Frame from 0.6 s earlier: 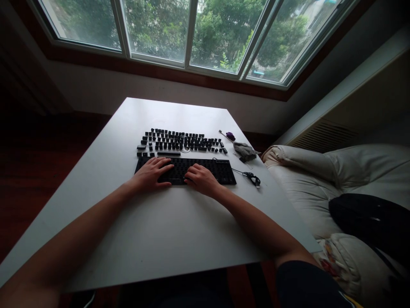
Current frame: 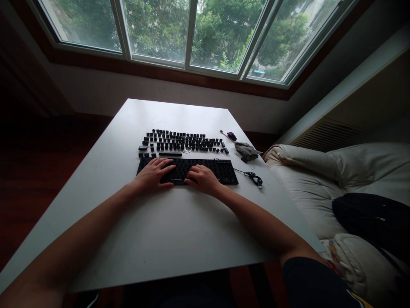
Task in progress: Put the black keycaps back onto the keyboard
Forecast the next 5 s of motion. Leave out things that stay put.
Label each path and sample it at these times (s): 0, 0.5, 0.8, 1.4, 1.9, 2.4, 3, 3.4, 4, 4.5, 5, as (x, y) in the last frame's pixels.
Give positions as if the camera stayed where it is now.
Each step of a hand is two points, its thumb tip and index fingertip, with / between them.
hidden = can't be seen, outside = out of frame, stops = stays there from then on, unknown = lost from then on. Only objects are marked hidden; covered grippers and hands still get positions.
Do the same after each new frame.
black spacebar keycap: (170, 154) (169, 153) (169, 153) (168, 163) (165, 179) stops
left hand: (172, 184)/(177, 166) (161, 172)/(164, 162) (158, 171)/(162, 161) (155, 165)/(160, 161) (158, 177)/(161, 174) (159, 179)/(160, 178) (159, 179)/(162, 178) (160, 180)/(162, 179) (143, 156)/(148, 154) (146, 155)/(150, 154) (148, 153)/(151, 150)
right hand: (186, 179)/(189, 179) (174, 154)/(174, 153) (176, 154)/(174, 153) (178, 169)/(176, 168) (174, 181)/(172, 178) (174, 180)/(172, 178) (175, 180)/(172, 178) (174, 181)/(172, 179) (170, 162)/(166, 163) (156, 154)/(152, 154) (156, 155)/(152, 152)

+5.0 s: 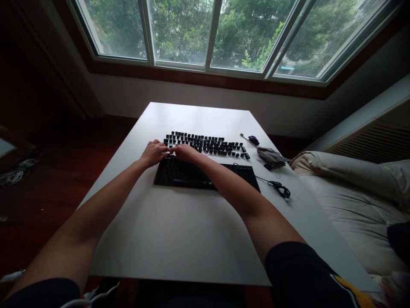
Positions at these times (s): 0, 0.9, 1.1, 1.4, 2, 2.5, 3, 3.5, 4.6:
small black keycap: (167, 153) (169, 153) (169, 153) (167, 150) (165, 178) (162, 179) (162, 180) stops
small black keycap: (172, 153) (176, 154) (176, 153) (179, 151) (177, 171) (168, 178) (167, 180) (167, 181) (170, 183)
left hand: (168, 154)/(171, 152) (170, 155)/(171, 154) (169, 155)/(172, 154) (168, 155)/(170, 152) (163, 180)/(167, 177) (162, 181)/(164, 178) (163, 182)/(164, 178) (164, 181)/(164, 180) (159, 158)/(163, 155)
right hand: (175, 157)/(172, 154) (176, 156)/(175, 154) (176, 156)/(176, 154) (179, 156)/(178, 152) (177, 172)/(175, 168) (170, 182)/(168, 177) (169, 182)/(166, 179) (168, 182)/(167, 181) (170, 182)/(169, 184)

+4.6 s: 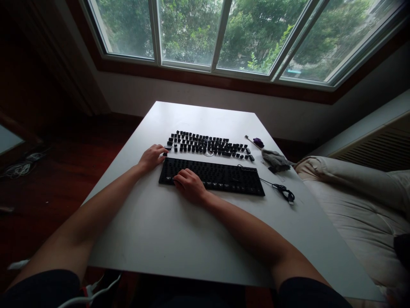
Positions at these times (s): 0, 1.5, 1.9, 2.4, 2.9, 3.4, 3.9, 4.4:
wide black shift keycap: (168, 148) (168, 148) (168, 148) (168, 148) (166, 148) (163, 167) (143, 179) (148, 174)
black modifier keycap: (165, 154) (162, 179) stops
left hand: (165, 157)/(169, 154) (164, 180)/(163, 180) (164, 180)/(163, 182) (163, 154)/(165, 151) (166, 152)/(168, 148) (163, 170)/(167, 169) (147, 175)/(148, 174) (148, 179)/(153, 173)

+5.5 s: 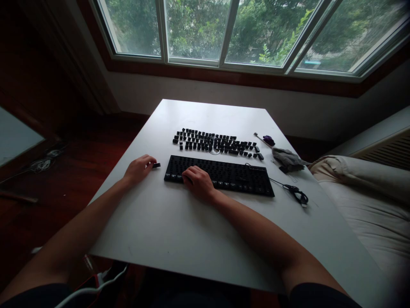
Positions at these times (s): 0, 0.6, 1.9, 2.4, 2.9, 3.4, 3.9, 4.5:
wide black shift keycap: (156, 165) (158, 163) (171, 170) (171, 171) (171, 171) (171, 172) hidden hidden
left hand: (153, 164)/(157, 164) (156, 166)/(160, 163) (169, 171)/(173, 169) (169, 172)/(171, 171) (171, 172)/(171, 172) (170, 168)/(171, 168) (173, 182)/(177, 167) (173, 178)/(174, 164)
right hand: (184, 177)/(183, 179) (185, 175)/(183, 177) (175, 171)/(174, 172) (175, 173)/(174, 174) (175, 173)/(175, 175) (180, 156)/(179, 157) (181, 149)/(180, 146) (182, 147)/(181, 145)

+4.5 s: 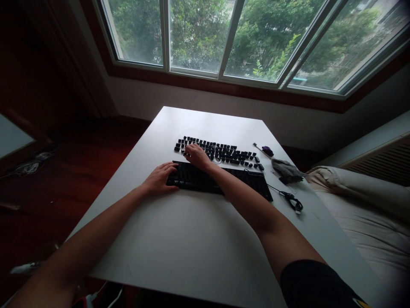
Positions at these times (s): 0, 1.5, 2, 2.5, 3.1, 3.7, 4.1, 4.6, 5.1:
black letter keycap: (186, 153) (182, 172) (182, 172) (183, 173) hidden hidden hidden hidden hidden
black letter keycap: hidden hidden hidden hidden (190, 153) (188, 167) (186, 172) stops
right hand: (186, 156)/(185, 154) (185, 174)/(184, 173) (185, 172)/(183, 172) (190, 159)/(188, 159) (190, 155)/(189, 154) (190, 168)/(188, 166) (187, 173)/(188, 173) stops

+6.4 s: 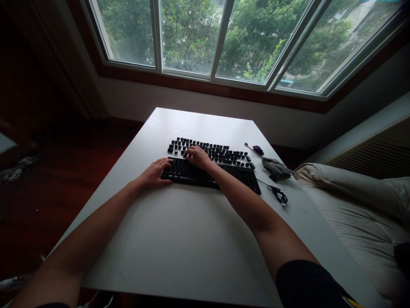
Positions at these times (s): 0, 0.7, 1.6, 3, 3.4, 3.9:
black letter keycap: (186, 155) (185, 173) (183, 173) hidden hidden hidden
black letter keycap: hidden hidden hidden (192, 154) (191, 153) (188, 171)
left hand: (171, 182)/(171, 170) (174, 183)/(179, 171) (174, 182)/(180, 173) (176, 183)/(185, 176) stops
right hand: (186, 158)/(185, 156) (185, 176)/(185, 174) (185, 174)/(184, 174) (193, 156)/(191, 154) (192, 156)/(190, 154) (189, 173)/(188, 170)

